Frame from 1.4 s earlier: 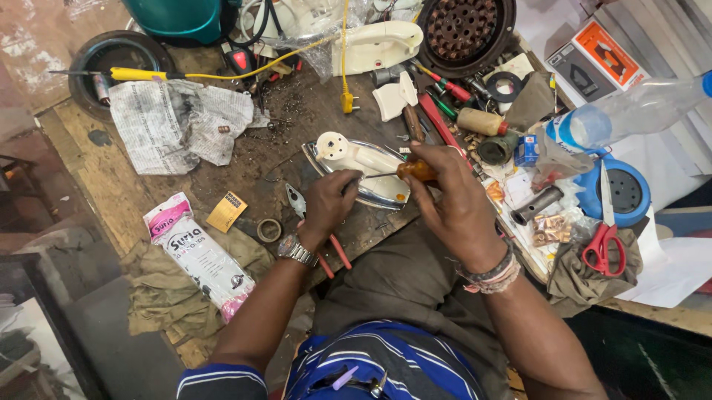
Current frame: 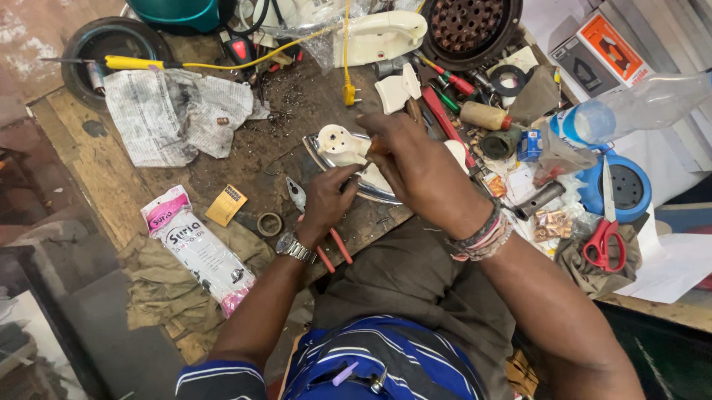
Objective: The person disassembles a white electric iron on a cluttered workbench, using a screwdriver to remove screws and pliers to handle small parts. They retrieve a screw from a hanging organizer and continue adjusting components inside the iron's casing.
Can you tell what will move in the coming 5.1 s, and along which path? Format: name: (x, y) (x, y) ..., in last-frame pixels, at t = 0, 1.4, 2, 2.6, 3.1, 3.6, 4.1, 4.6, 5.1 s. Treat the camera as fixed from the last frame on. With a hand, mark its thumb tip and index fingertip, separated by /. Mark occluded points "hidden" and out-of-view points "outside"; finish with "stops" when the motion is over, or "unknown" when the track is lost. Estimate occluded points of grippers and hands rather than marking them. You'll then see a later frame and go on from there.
amber-handled screwdriver: (376, 149) (401, 213) (400, 213) (403, 211) (403, 212) (409, 209) (408, 168) (399, 161) (389, 156)
left hand: (356, 181)/(359, 165) (357, 188)/(353, 181) (355, 184)/(352, 180) (356, 180)/(356, 174) (359, 181)/(355, 173) (356, 182)/(362, 167) stops
right hand: (370, 158)/(362, 118) (398, 220)/(410, 192) (398, 219)/(412, 189) (398, 219)/(414, 187) (398, 218)/(415, 187) (408, 212)/(423, 181) (408, 176)/(428, 140) (406, 171)/(407, 137) (397, 169)/(391, 133)

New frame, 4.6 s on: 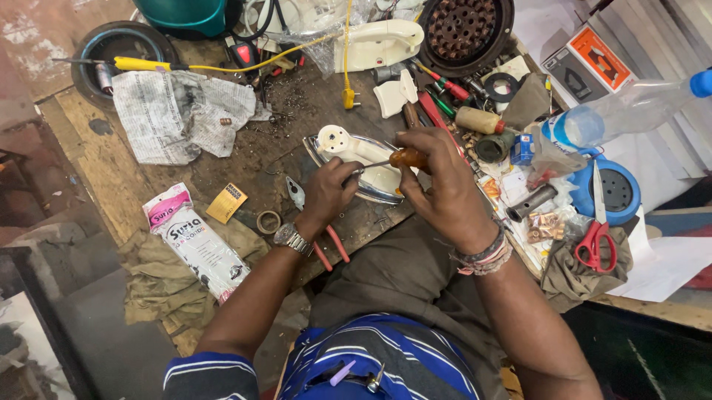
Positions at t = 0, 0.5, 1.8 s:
amber-handled screwdriver: (396, 160) (386, 156) (368, 146)
right hand: (402, 171)/(404, 136) (394, 169)/(389, 133) (362, 153)/(354, 111)

